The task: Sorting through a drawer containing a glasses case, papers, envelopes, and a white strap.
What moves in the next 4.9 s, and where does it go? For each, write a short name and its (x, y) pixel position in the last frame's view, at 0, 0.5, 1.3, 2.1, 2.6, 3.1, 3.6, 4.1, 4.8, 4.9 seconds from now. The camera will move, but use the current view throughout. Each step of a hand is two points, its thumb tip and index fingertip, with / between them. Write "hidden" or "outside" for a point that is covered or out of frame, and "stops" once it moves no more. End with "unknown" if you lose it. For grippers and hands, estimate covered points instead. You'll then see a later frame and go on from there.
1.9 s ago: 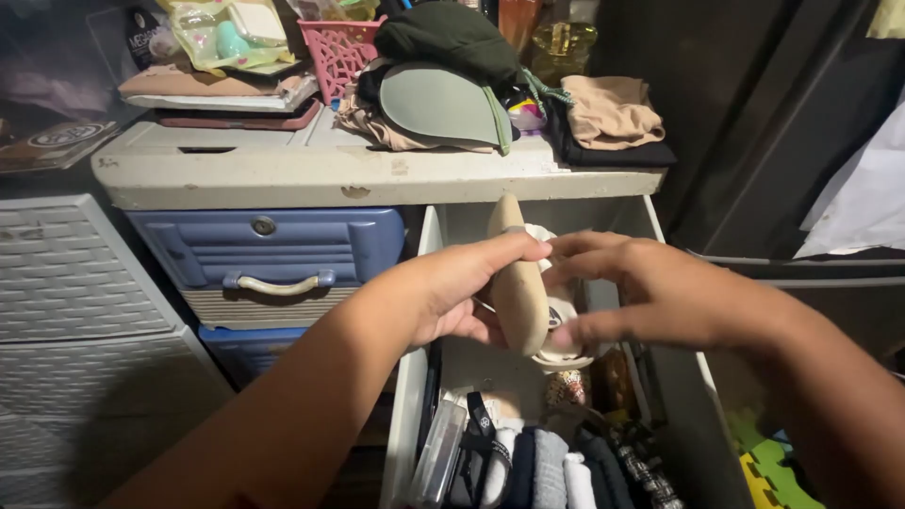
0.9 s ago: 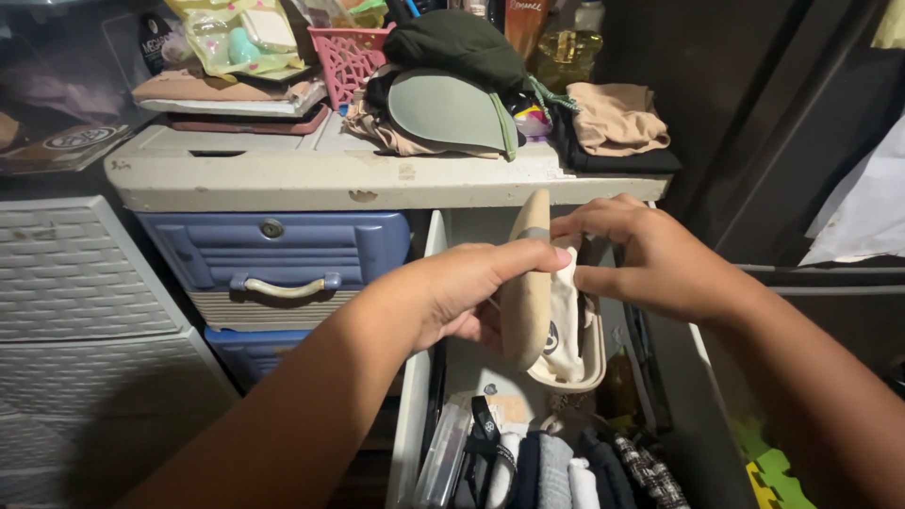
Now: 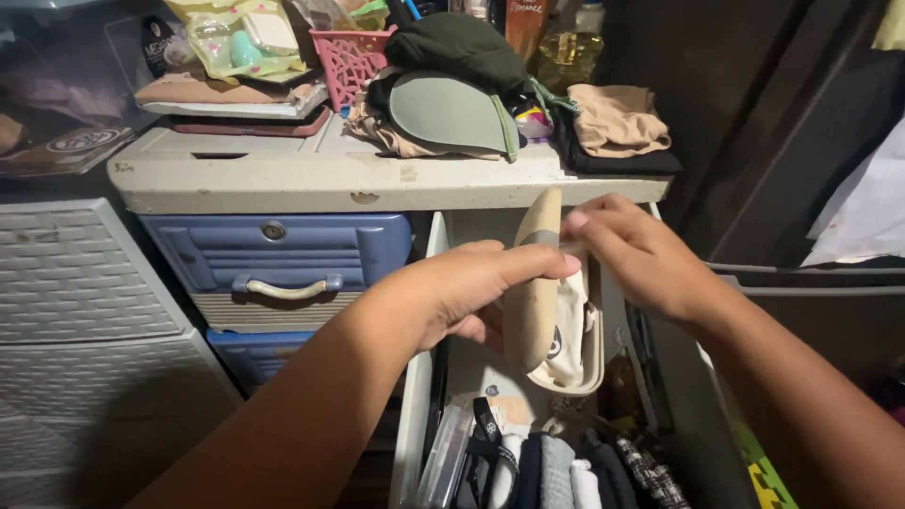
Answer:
beige glasses case: (552, 294) (549, 296) (532, 271) (534, 285) (554, 286) (445, 162) (551, 38) (550, 91) stops
dark smartphone: (438, 393) (438, 393) (438, 393) (438, 393) (438, 393) (438, 393) (438, 393) (438, 393) (445, 384) (451, 363)
left hand: (584, 268)/(537, 279) (577, 260)/(540, 281) (551, 228)/(548, 257) (583, 273)/(495, 235) (574, 271)/(501, 257) (401, 145)/(421, 176) (522, 142)/(522, 135) (440, 240)/(461, 228) stops
right hand: (574, 217)/(560, 240) (593, 219)/(579, 214) (564, 325)/(563, 215) (595, 250)/(562, 287) (570, 234)/(534, 276) (453, 184)/(474, 137) (561, 26)/(561, 24) (554, 270)/(522, 270) (472, 360)/(464, 353) (479, 339)/(474, 332)

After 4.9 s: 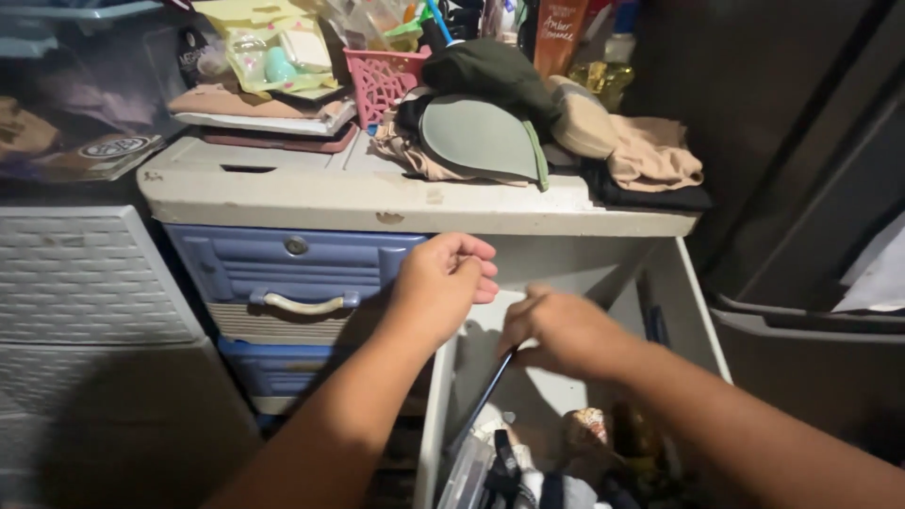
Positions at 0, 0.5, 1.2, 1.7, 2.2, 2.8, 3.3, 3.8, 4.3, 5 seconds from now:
dark smartphone: (484, 396) (608, 238) (689, 132) (644, 161) (655, 154) stops
white card with yellow edges: hidden (576, 245) (522, 288) (513, 220) (538, 210) (513, 240) (440, 260) (105, 130) (93, 151) (93, 151)
green printed card: hidden (591, 295) (528, 260) (559, 240) (607, 201) (599, 217) (465, 245) (323, 208) (390, 219) (456, 224)
left hand: (472, 263)/(491, 257) (553, 211)/(527, 246) (517, 255)/(515, 237) (547, 231)/(520, 213) (509, 175)/(521, 176) (490, 236)/(509, 208) (449, 229)/(443, 211) (86, 104)/(46, 84) (114, 105)/(85, 94) (441, 173)/(449, 219)
right hand: (506, 367)/(501, 361) (642, 279)/(646, 297) (708, 218)/(724, 150) (653, 139)/(696, 127) (638, 213)/(613, 214) (626, 239)/(613, 230) (491, 265)/(479, 267) (351, 230)/(338, 221) (409, 246)/(404, 236) (448, 219)/(444, 212)

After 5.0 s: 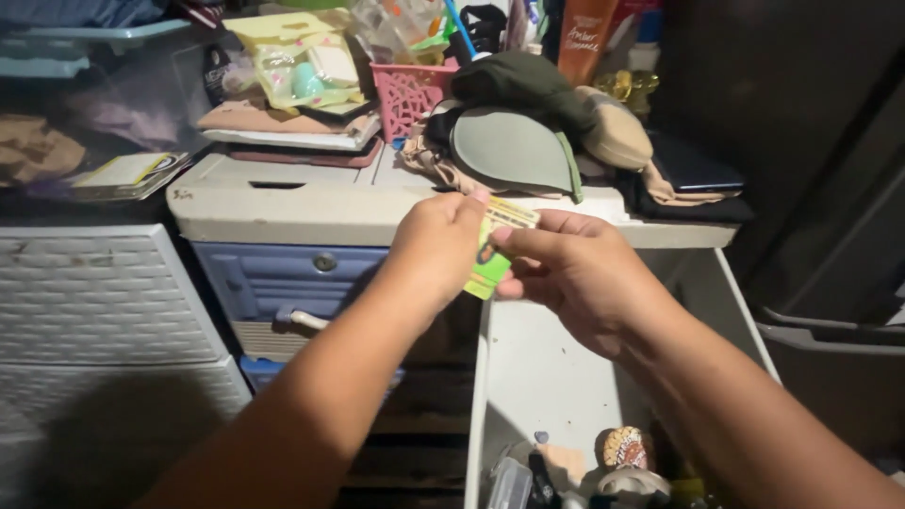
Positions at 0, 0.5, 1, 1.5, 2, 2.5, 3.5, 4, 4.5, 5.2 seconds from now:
green printed card: (498, 243) outside hidden hidden hidden hidden hidden hidden hidden hidden
small orange patterned packet: (624, 448) (624, 448) (624, 448) (624, 448) (625, 462) (586, 257) (411, 152) stops
small purple gem: (540, 437) (540, 437) (540, 437) (540, 437) (540, 437) (540, 437) (540, 437) (551, 369) (564, 290) (502, 262)
left hand: (480, 190)/(488, 238) (448, 88)/(445, 128) (437, 117)/(443, 155) (453, 131)/(447, 168) (447, 136)/(452, 169) (497, 178)/(500, 176) (414, 174)/(418, 151) (470, 233)/(475, 221) (573, 311)/(571, 293) (503, 270)/(501, 251)
right hand: (493, 239)/(487, 231) outside (514, 37)/(538, 30) (613, 62)/(642, 85) (633, 475)/(630, 455) (604, 260)/(601, 264) (600, 399)/(576, 397) (552, 411)/(553, 416) (585, 291)/(574, 300) (571, 291)/(552, 298)

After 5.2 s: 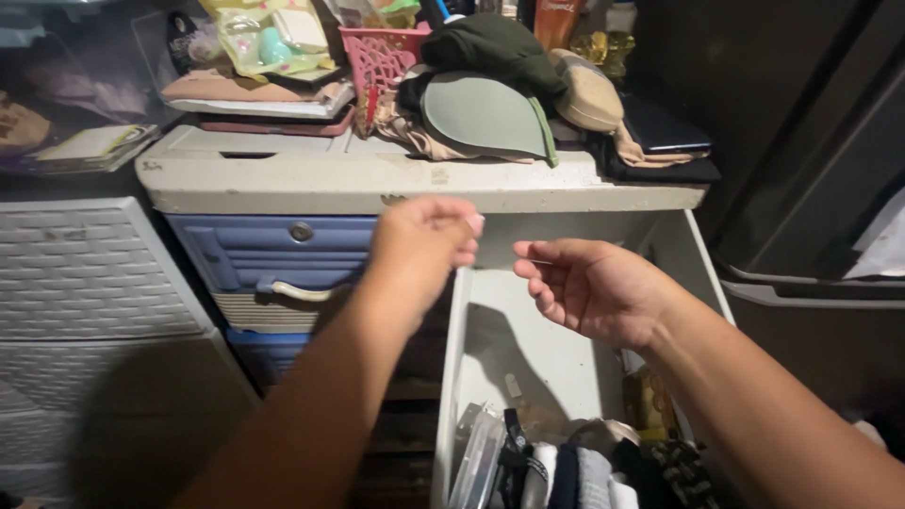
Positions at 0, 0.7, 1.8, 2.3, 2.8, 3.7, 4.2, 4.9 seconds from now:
small purple gem: (475, 223) hidden (376, 148) stops
beige bra extender: (539, 420) (539, 420) (540, 281) (511, 278) (493, 259) (526, 262) (506, 258) (540, 265)
small white clip tab: (513, 386) (513, 386) (513, 386) (513, 386) (517, 276) (602, 269) hidden hidden
bunched white clip strap: hidden hidden (533, 429) (533, 429) (533, 429) (533, 429) (528, 323) (521, 209)
left hand: (471, 228)/(470, 210) (358, 140)/(369, 120) (521, 266)/(523, 253) (507, 264)/(502, 250) (481, 252)/(506, 244) (524, 236)/(528, 243) (497, 219)/(518, 255) (532, 222)/(544, 252)
right hand: (536, 247)/(519, 254) (545, 359)/(540, 347) (571, 263)/(551, 236) (528, 387)/(533, 387) (531, 287)/(523, 295) (582, 254)/(569, 252) (503, 400)/(506, 403) (587, 292)/(580, 296)

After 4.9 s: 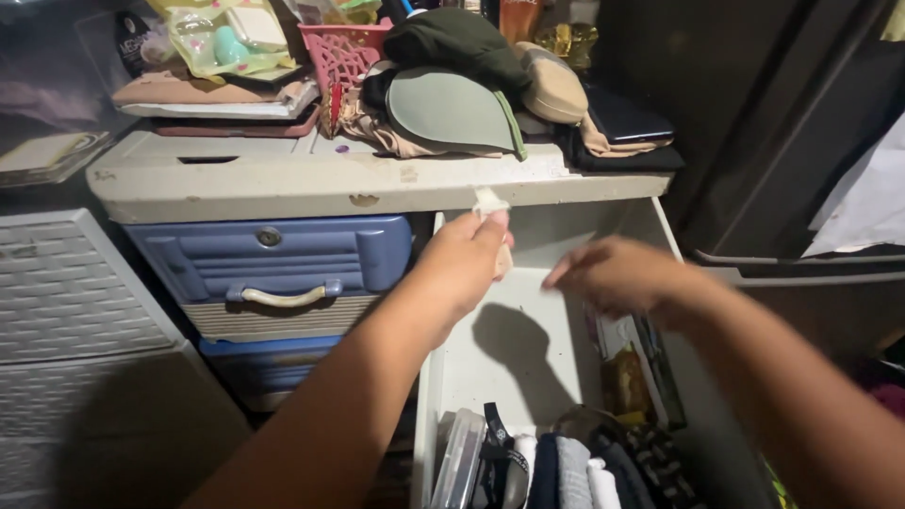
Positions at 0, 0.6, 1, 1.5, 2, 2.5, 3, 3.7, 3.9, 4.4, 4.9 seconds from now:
beige bra extender: (502, 262) (489, 276) (506, 299) (508, 284) (509, 289) (510, 293) (511, 297) (512, 297) (517, 296) (507, 300) (506, 280)
small white clip tab: hidden hidden hidden hidden hidden hidden hidden (571, 314) (564, 312) (567, 286) (570, 258)
bunched white clip strap: (489, 205) (476, 212) (493, 232) (485, 214) (428, 188) (514, 259) (508, 256) (500, 249) (499, 244) (512, 241) (502, 221)
white elastic strap with clips: hidden (523, 384) (553, 243) (522, 232) (594, 261) (557, 282) (542, 280) (531, 283) (531, 296) (544, 311) (547, 282)
left hand: (498, 217)/(512, 247) (505, 224)/(498, 257) (521, 240)/(510, 272) (528, 228)/(518, 241) (451, 173)/(491, 225) (509, 223)/(520, 252) (522, 249)/(507, 248) (524, 262)/(510, 250) (526, 250)/(523, 255) (543, 274)/(552, 238) (541, 237)/(532, 223)
right hand: (557, 284)/(551, 289) (525, 379)/(526, 372) (560, 247)/(548, 235) (515, 268)/(522, 286) (584, 228)/(579, 266) (550, 247)/(556, 280) (548, 254)/(536, 274) (563, 248)/(532, 257) (531, 256)/(524, 277) (533, 282)/(540, 301) (552, 276)/(548, 283)

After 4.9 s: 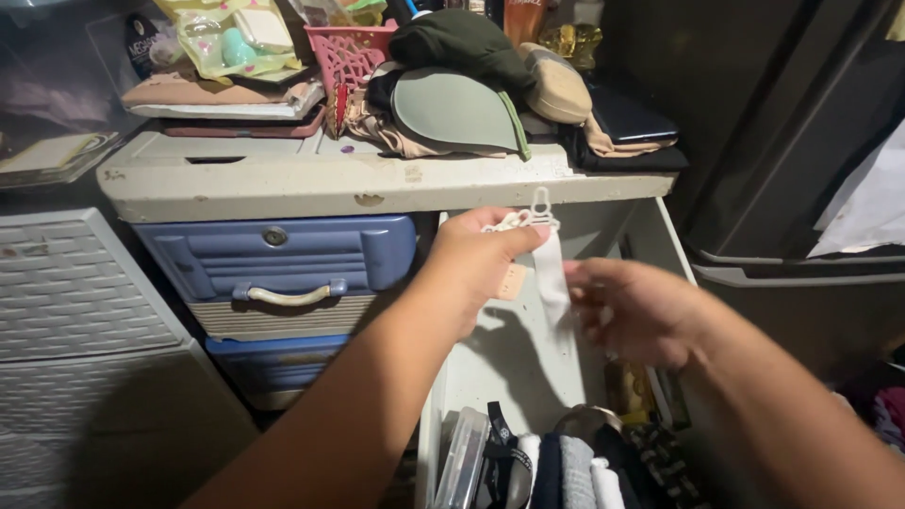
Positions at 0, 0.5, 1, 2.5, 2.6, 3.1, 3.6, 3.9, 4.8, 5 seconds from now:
beige bra extender: (511, 281) (513, 280) (526, 280) (529, 281) (523, 276) (534, 277) (547, 287) (546, 289) (553, 284) (560, 279)
small white clip tab: (575, 259) (579, 230) (582, 211) (597, 189) (610, 201) (604, 187) (615, 181) (608, 188) (596, 198) (608, 196)
bunched white clip strap: (506, 222) (514, 216) (515, 207) (515, 219) (505, 215) (521, 201) (533, 210) stops
white elastic strap with clips: (552, 283) (555, 318) (538, 299) (536, 260) (529, 252) (563, 212) (583, 207) (574, 199) (572, 217) (577, 217)
left hand: (545, 238)/(537, 225) (543, 230)/(543, 243) (551, 220)/(552, 201) (547, 228)/(541, 219) (536, 222)/(534, 216) (567, 200)/(565, 195) (580, 212)/(591, 213) (581, 209)/(584, 212) (580, 211)/(568, 224) (584, 211)/(560, 225)
right hand: (557, 277)/(552, 284) (586, 227)/(590, 206) (584, 222)/(585, 205) (596, 195)/(602, 183) (606, 190)/(608, 182) (600, 199)/(602, 183) (611, 187)/(622, 177) (599, 199)/(625, 189) (595, 206)/(618, 203) (600, 204)/(616, 162)

